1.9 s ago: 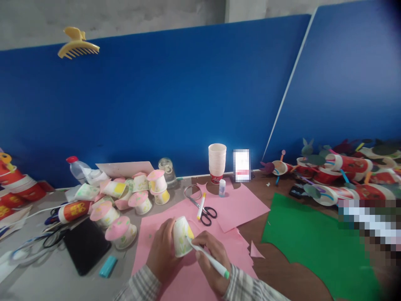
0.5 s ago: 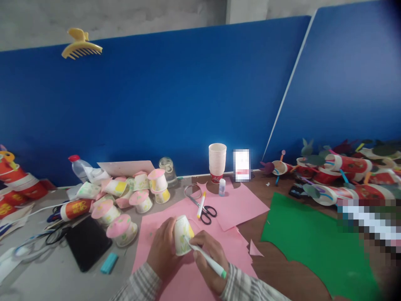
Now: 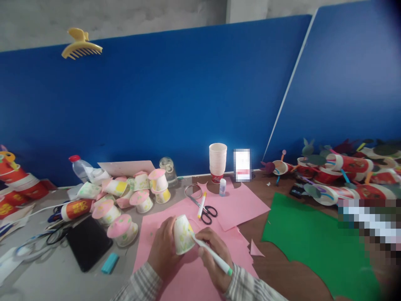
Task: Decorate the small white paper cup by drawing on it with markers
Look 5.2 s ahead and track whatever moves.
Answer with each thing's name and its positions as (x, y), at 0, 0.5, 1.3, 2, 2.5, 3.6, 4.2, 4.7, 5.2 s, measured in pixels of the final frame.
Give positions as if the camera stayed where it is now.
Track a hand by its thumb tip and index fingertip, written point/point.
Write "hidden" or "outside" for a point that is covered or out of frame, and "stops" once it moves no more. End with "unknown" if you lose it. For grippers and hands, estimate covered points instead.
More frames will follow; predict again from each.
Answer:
white marker with green end: (213, 255) (212, 254) (210, 247) (208, 242) (210, 259) (210, 256) stops

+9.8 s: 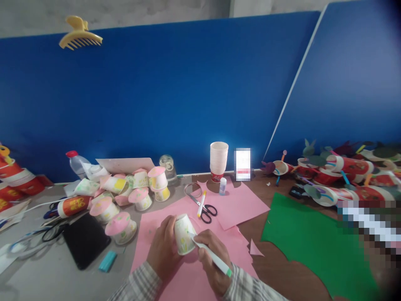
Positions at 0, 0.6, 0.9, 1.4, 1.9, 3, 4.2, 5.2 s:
white marker with green end: (212, 255) (212, 255) (212, 253) (211, 255) (211, 254) (212, 254) (210, 247) (211, 258)
right hand: (201, 248)/(194, 242) (201, 249)/(194, 244) (201, 248)/(194, 242) (201, 249)/(193, 244) (201, 249)/(194, 243) (201, 247)/(194, 241) (202, 244)/(199, 231) (200, 250)/(193, 243)

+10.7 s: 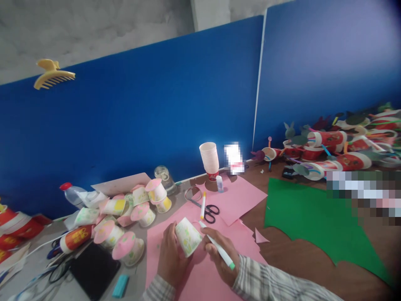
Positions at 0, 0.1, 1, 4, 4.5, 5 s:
white marker with green end: hidden (217, 246) (215, 248) hidden (206, 241) (207, 243)

